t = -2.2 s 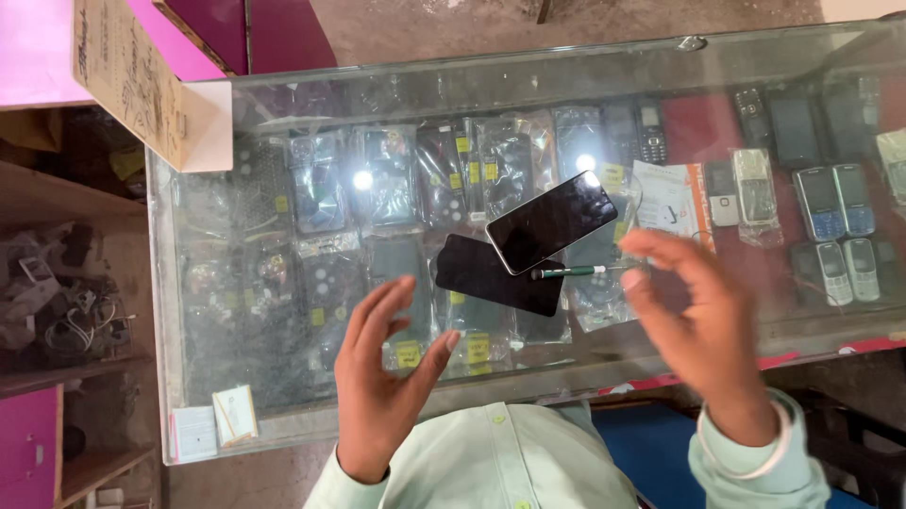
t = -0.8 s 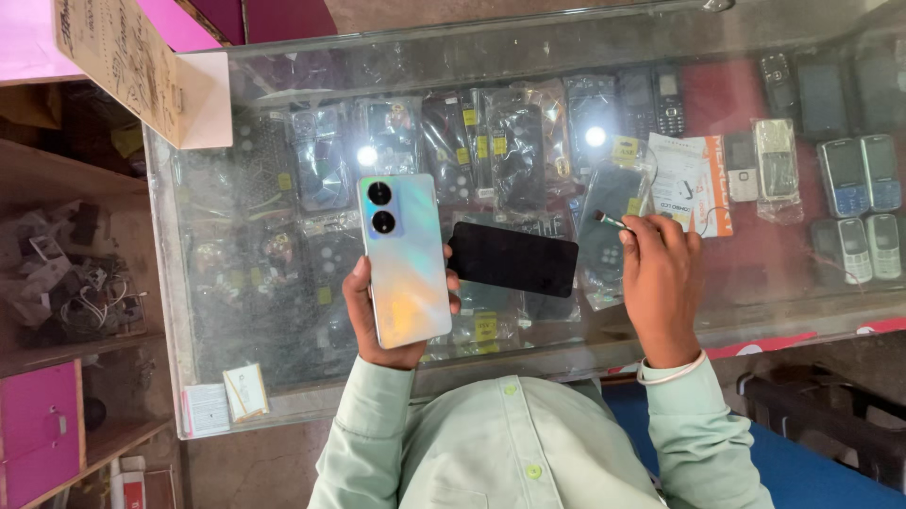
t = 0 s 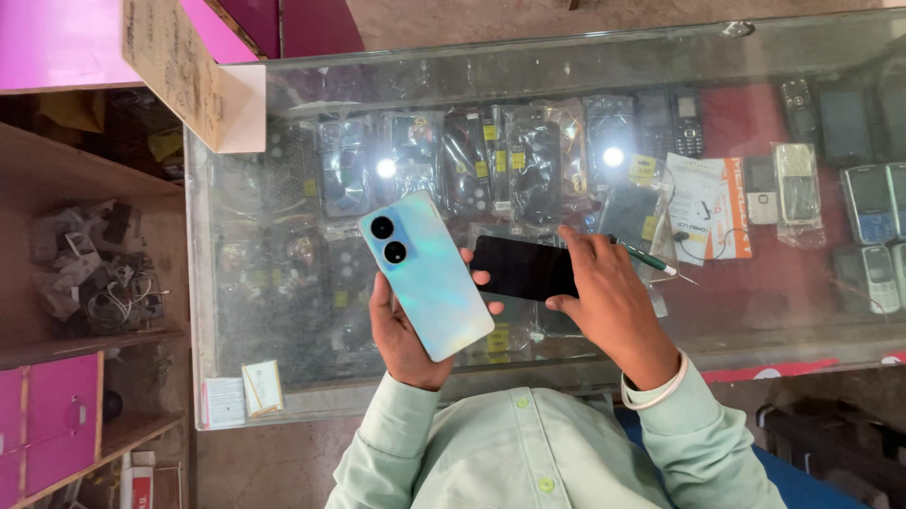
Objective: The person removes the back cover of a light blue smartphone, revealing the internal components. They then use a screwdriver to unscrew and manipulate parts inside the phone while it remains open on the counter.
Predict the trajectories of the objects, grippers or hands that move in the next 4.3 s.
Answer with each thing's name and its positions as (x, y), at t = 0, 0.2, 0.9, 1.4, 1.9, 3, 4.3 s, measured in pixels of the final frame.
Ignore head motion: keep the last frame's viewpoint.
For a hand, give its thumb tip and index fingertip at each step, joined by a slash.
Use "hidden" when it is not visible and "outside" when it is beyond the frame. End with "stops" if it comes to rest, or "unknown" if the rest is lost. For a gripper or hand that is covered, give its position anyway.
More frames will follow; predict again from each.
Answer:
smartphone body: (428, 276) (433, 278) (441, 297) (446, 291) (416, 296) (511, 373) (500, 390)
light blue phone back cover: (428, 276) (434, 277) (440, 297) (445, 292) (420, 292) (509, 372) (501, 389)
black screen protector card: (532, 270) (529, 271) (595, 214) (545, 247) (497, 420) (632, 391) (629, 273)
left hand: (377, 275)/(435, 238) (389, 274)/(435, 239) (440, 299)/(424, 237) (453, 297)/(419, 238) (426, 297)/(379, 240) (546, 365)/(509, 270) (455, 333)/(489, 281)
right hand: (549, 305)/(564, 227) (554, 305)/(562, 240) (566, 243)/(563, 236) (501, 313)/(504, 295) (501, 394)/(492, 338) (566, 336)/(540, 304) (558, 357)/(557, 346)

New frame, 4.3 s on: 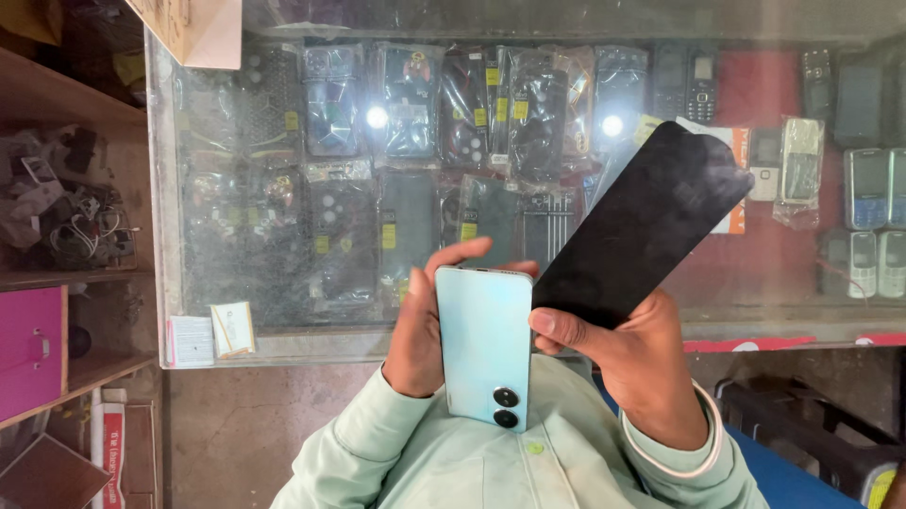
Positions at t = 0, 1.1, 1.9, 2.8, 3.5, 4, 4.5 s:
smartphone body: (484, 346) (497, 355) (495, 355) (516, 353) (506, 364) (501, 380) (505, 388)
light blue phone back cover: (484, 346) (497, 355) (495, 355) (516, 353) (506, 364) (501, 380) (505, 388)
black screen protector card: (640, 229) (650, 250) (643, 261) (643, 221) (646, 233) (698, 325) (713, 352)
left hand: (441, 286)/(479, 235) (480, 259)/(562, 251) (476, 257)/(565, 254) (492, 265)/(563, 250) (487, 281)/(563, 260) (488, 292)/(570, 274) (499, 303)/(582, 287)
right hand: (545, 318)/(545, 307) (552, 293)/(551, 283) (541, 286)/(538, 281) (563, 277)/(544, 271) (580, 326)/(565, 286) (566, 317)/(555, 313) (569, 332)/(559, 318)

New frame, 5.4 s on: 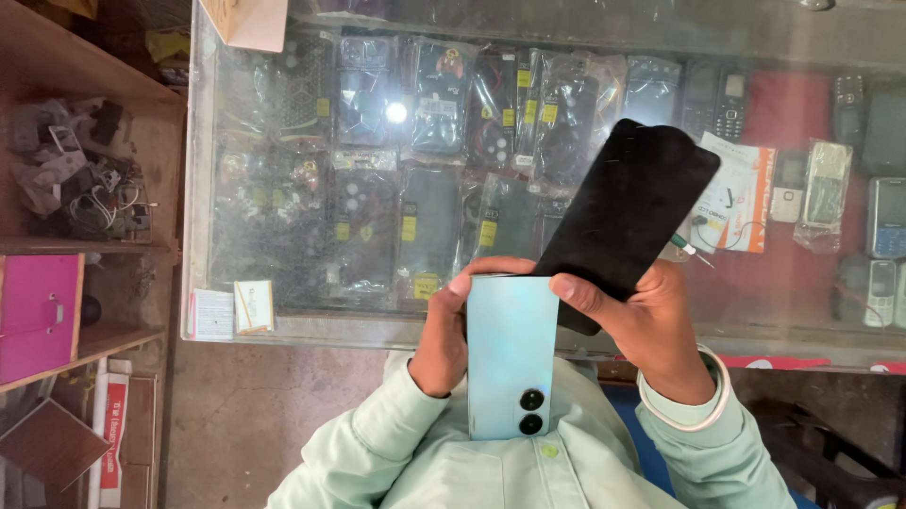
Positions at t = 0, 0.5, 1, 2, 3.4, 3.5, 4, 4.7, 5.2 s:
smartphone body: (511, 356) (485, 362) (475, 370) (447, 364) (488, 170) (488, 170) (485, 168) stops
light blue phone back cover: (511, 356) (479, 368) (462, 389) (441, 396) (485, 186) (486, 186) (482, 184) (481, 185) (480, 178)
black screen protector card: (626, 223) (580, 281) (616, 341) (574, 429) (675, 151) (666, 163) (653, 197) (617, 225) (615, 198)
left hand: (461, 271)/(520, 257) (508, 309)/(460, 290) (444, 352)/(437, 353) (387, 355)/(394, 361) (511, 211)/(507, 175) (509, 213)/(505, 175) (508, 212)/(509, 176) (510, 199)/(514, 185) (509, 209)/(512, 167)
right hand: (560, 285)/(561, 290) (528, 346)/(525, 336) (543, 400)/(549, 386) (544, 445)/(539, 413) (584, 183)/(581, 170) (583, 187)/(580, 180) (569, 198)/(575, 184) (550, 221)/(558, 211) (550, 216)/(561, 208)

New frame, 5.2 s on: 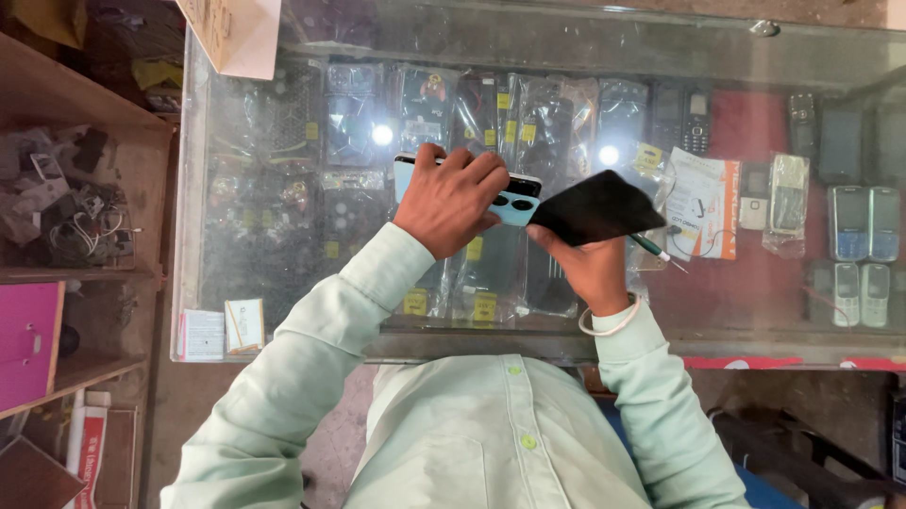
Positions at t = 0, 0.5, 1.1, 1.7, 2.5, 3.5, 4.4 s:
smartphone body: (469, 180) (453, 221) (480, 273) (460, 299) (470, 332) (442, 337) (400, 274)
light blue phone back cover: (466, 194) (451, 219) (491, 263) (505, 281) (531, 306) (552, 317) (507, 234)
black screen protector card: (595, 209) (550, 187) (523, 150) stops
left hand: (494, 222)/(496, 182) (452, 200)/(443, 195) (488, 266)/(426, 199) (448, 305)/(448, 211) (448, 318)/(466, 237) (403, 315)/(420, 250) (311, 251)/(351, 185)
right hand: (534, 228)/(544, 221) (550, 236)/(639, 178) (503, 276)/(500, 223) (511, 276)/(520, 299) (520, 270)/(512, 261) (565, 277)/(555, 268) (484, 298)/(482, 256)

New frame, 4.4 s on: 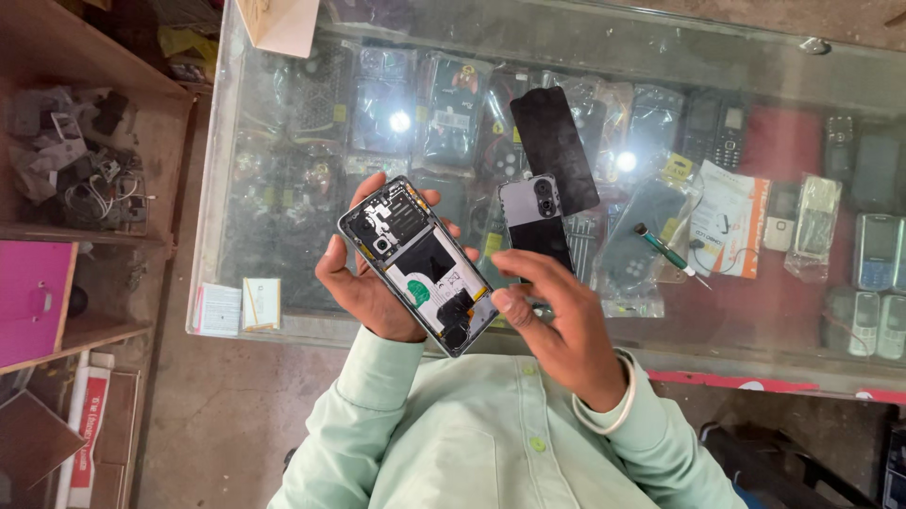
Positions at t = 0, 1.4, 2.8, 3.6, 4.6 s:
smartphone body: (419, 266) (442, 269) (519, 261) (517, 264) (514, 265)
left hand: (332, 235)/(377, 172) (361, 229)/(416, 170) (476, 235)/(468, 191) (514, 315)/(485, 238) (522, 300)/(478, 239)
right hand: (501, 297)/(503, 255) (487, 321)/(498, 271) (577, 249)/(502, 237) (576, 254)/(510, 245) (573, 257)/(512, 251)

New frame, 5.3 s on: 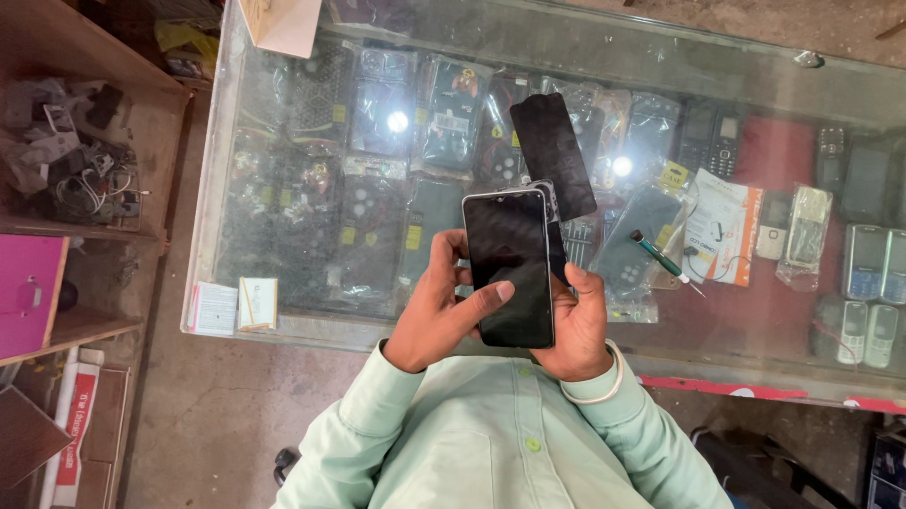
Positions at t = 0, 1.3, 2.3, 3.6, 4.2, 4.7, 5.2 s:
smartphone body: (510, 269) (452, 236) (459, 194) stops
green precision screwdriver: (667, 264) (668, 243) (540, 236) stops
left hand: (500, 289)/(474, 247) (390, 196)/(466, 182) (408, 174)/(476, 161) (410, 180)/(475, 163) stops
right hand: (574, 268)/(517, 265) (667, 242)/(703, 226) (549, 246)/(573, 218) (540, 253)/(552, 215) (540, 251)/(561, 224) (553, 248)/(571, 226) (548, 245)/(566, 226)

